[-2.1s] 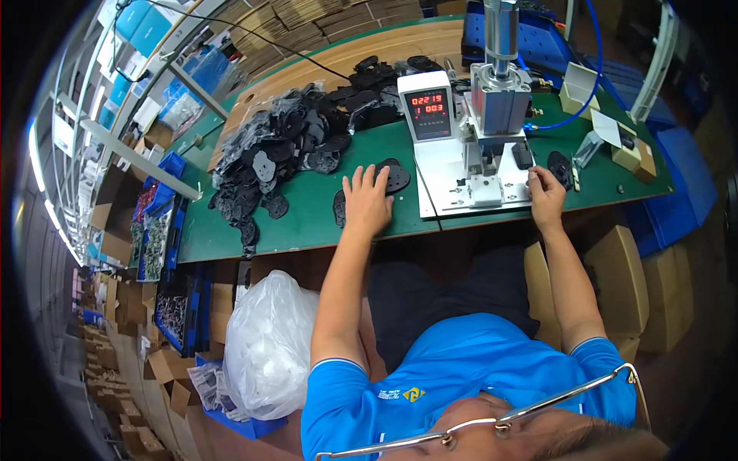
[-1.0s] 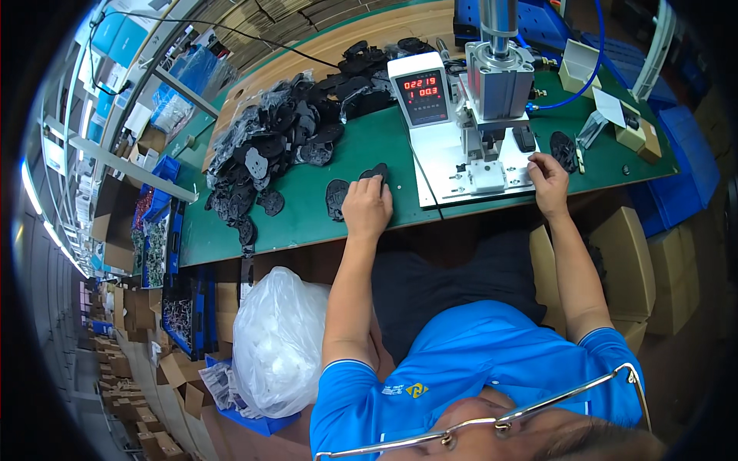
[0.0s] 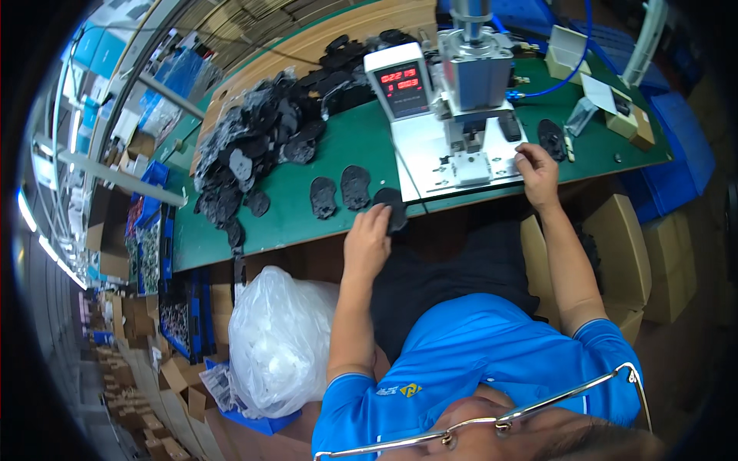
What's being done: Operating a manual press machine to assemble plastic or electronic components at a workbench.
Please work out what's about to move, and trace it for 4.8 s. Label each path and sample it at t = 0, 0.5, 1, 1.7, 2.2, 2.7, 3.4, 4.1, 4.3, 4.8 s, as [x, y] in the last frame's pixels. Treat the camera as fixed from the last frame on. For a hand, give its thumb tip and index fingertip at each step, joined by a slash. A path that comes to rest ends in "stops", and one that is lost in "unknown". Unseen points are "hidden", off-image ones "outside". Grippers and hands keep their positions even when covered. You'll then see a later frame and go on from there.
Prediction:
black oval plastic plate: [390, 209] [467, 178] [473, 178] [472, 177] [478, 177] [478, 176] [473, 175] stops
left hand: [382, 235]/[386, 207] [456, 197]/[465, 177] [456, 200]/[471, 172] [322, 187]/[312, 180] [308, 195]/[308, 187] [316, 191]/[316, 184] [311, 190]/[314, 185] [315, 194]/[316, 188] [321, 193]/[321, 187] [375, 220]/[353, 200]
right hand: [517, 155]/[516, 150] [511, 158]/[511, 152] [489, 190]/[480, 165] [487, 187]/[481, 167] [494, 186]/[486, 165] [492, 185]/[486, 165] [492, 187]/[482, 165] stops

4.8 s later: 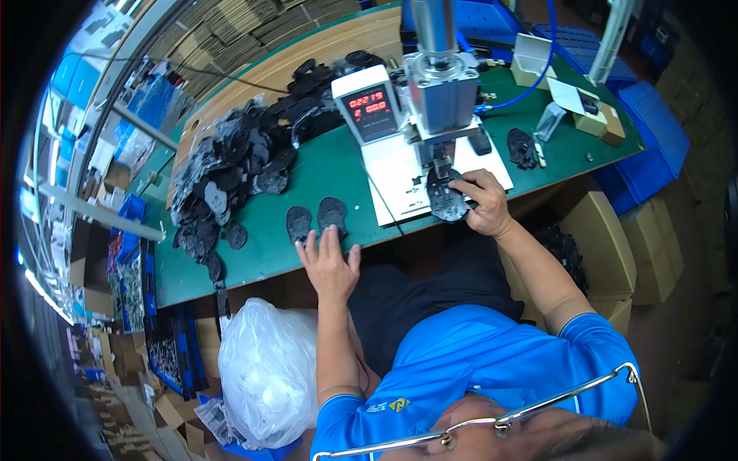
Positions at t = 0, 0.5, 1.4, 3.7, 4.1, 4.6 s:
black oval plastic plate: [332, 218] [347, 226] [351, 233] [457, 194] [452, 193] [445, 193]
black oval plastic plate: [299, 225] [299, 225] [299, 225] [299, 225] [302, 225] [353, 243]
left hand: [354, 244]/[331, 226] [361, 251]/[348, 228] [361, 253]/[356, 236] [457, 229]/[451, 196] [329, 242]/[298, 221] [351, 260]/[353, 241]

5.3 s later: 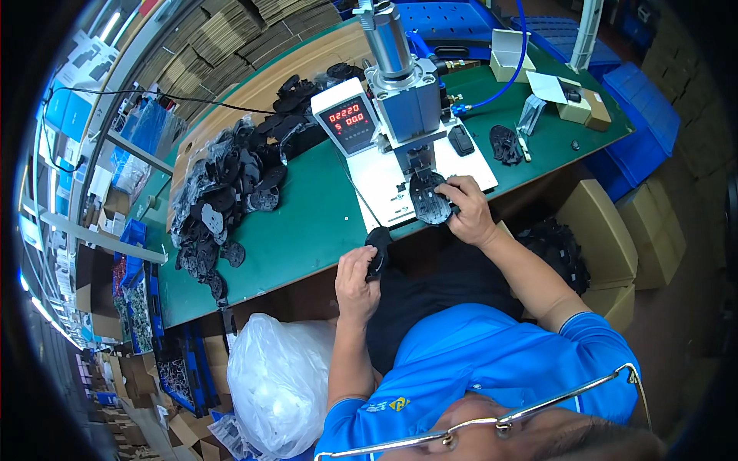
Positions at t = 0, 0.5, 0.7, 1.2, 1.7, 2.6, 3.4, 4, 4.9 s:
black oval plastic plate: [430, 196] [460, 186] [512, 209] [540, 254] hidden hidden hidden hidden hidden
black oval plastic plate: [376, 252] [400, 221] [430, 200] [432, 198] [436, 200] [433, 197] [431, 198] [460, 192] hidden
black oval plastic plate: hidden hidden hidden hidden hidden [272, 199] [336, 258] [419, 210] [432, 198]
black oval plastic plate: hidden hidden hidden hidden hidden [276, 184] [303, 230] stops
left hand: [372, 268]/[373, 251] [389, 243]/[400, 218] [420, 220]/[431, 199] [419, 220]/[432, 196] [423, 220]/[432, 194] [292, 209]/[274, 191] [337, 276]/[335, 253] [400, 230]/[414, 210] [418, 215]/[429, 196]
right hand: [448, 205]/[440, 189] [465, 193]/[463, 178] [517, 217]/[517, 202] [543, 265]/[546, 244] [459, 206]/[443, 185] [453, 207]/[444, 187] [452, 208]/[441, 188] [466, 202]/[463, 183] [537, 234]/[545, 208]

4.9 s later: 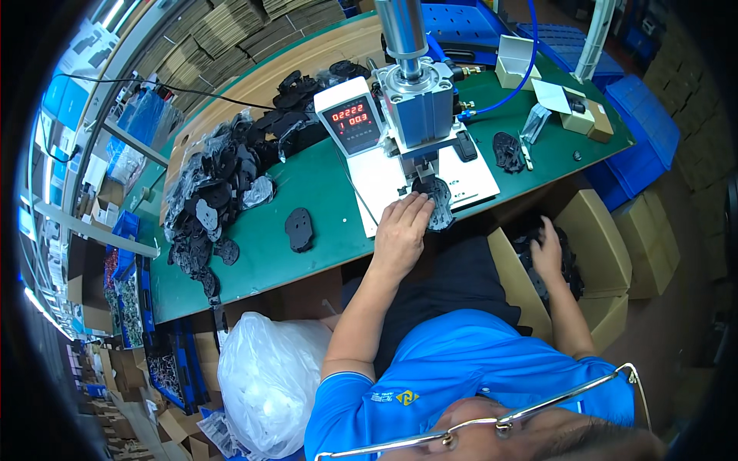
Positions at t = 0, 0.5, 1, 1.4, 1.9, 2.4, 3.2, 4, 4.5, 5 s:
black oval plastic plate: [434, 203] [438, 203] [430, 202] [434, 202] [435, 203] [479, 204] hidden hidden hidden hidden
black oval plastic plate: [300, 229] [300, 229] [291, 228] [294, 240] [319, 257] [425, 220] [433, 201] [430, 206] [424, 206] [431, 203]
black oval plastic plate: hidden hidden [209, 284] [209, 284] [209, 284] [209, 284] [209, 284] [209, 284] [215, 276] [242, 241]
left hand: [418, 219]/[430, 201] [423, 221]/[434, 200] [306, 233]/[288, 223] [287, 244]/[273, 244] [326, 281]/[321, 253] [410, 242]/[422, 222] [433, 219]/[438, 203] [291, 241]/[271, 229] [221, 274]/[212, 277] [252, 252]/[245, 248]
right hand: [535, 242]/[544, 216] [457, 212]/[445, 192] [455, 213]/[440, 193] [458, 210]/[445, 191] [459, 215]/[444, 194] [484, 214]/[481, 196] [520, 240]/[522, 216] [467, 205]/[455, 187] [462, 207]/[449, 187] [459, 211]/[448, 191]

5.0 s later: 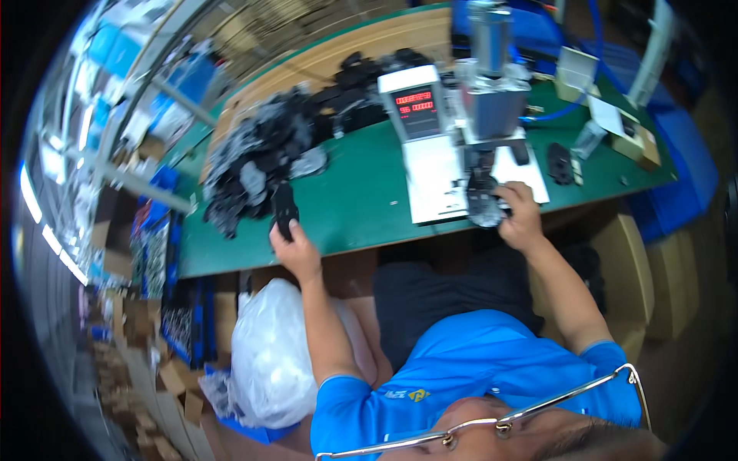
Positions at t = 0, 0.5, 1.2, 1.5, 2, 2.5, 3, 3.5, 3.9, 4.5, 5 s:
black oval plastic plate: [484, 201] [502, 191] [565, 284] hidden hidden hidden hidden hidden hidden hidden hidden
black oval plastic plate: [284, 211] [414, 217] [487, 200] [488, 200] [481, 202] [478, 202] [482, 201] [478, 200] [485, 200] [569, 255] hidden
black oval plastic plate: hidden [279, 238] [279, 238] [279, 238] [279, 238] [275, 240] [342, 242] [387, 239] [428, 220] [486, 200] [488, 199]
left hand: [292, 224]/[285, 219] [399, 220]/[411, 207] [465, 216]/[474, 194] [463, 216]/[474, 193] [460, 226]/[468, 195] [285, 247]/[260, 235] [360, 259]/[347, 242] [383, 246]/[372, 225] [412, 234]/[412, 218] [467, 218]/[479, 200] [466, 221]/[483, 200]
right hand: [504, 213]/[497, 192] [503, 204]/[509, 195] [568, 285]/[574, 271] [537, 232]/[540, 215] [497, 215]/[488, 192] [497, 210]/[490, 191] [499, 211]/[494, 192] [495, 212]/[487, 191] [497, 209]/[490, 192] [573, 257]/[579, 247] [550, 248]/[552, 223]

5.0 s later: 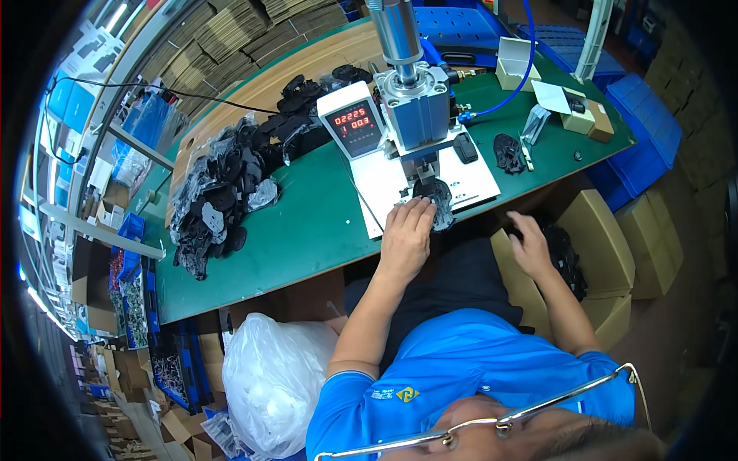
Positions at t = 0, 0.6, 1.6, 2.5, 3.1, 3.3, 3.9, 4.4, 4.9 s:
black oval plastic plate: [435, 203] [425, 210] [432, 205] [496, 212] [555, 274] hidden hidden hidden hidden
black oval plastic plate: hidden hidden [291, 231] [429, 212] [434, 204] [432, 205] [435, 205] [438, 205] [442, 204]
left hand: [422, 227]/[434, 204] [416, 237]/[416, 210] [296, 244]/[284, 227] [407, 231]/[419, 209] [420, 224]/[423, 198] [418, 226]/[421, 200] [414, 227]/[419, 202] [241, 224]/[208, 208] [244, 218]/[227, 192]
right hand: [514, 238]/[511, 214] [461, 211]/[447, 193] [456, 214]/[444, 195] [495, 221]/[498, 204] [555, 283]/[563, 264] [516, 233]/[520, 208] [457, 212]/[443, 192] [459, 214]/[450, 192] [459, 214]/[451, 193]

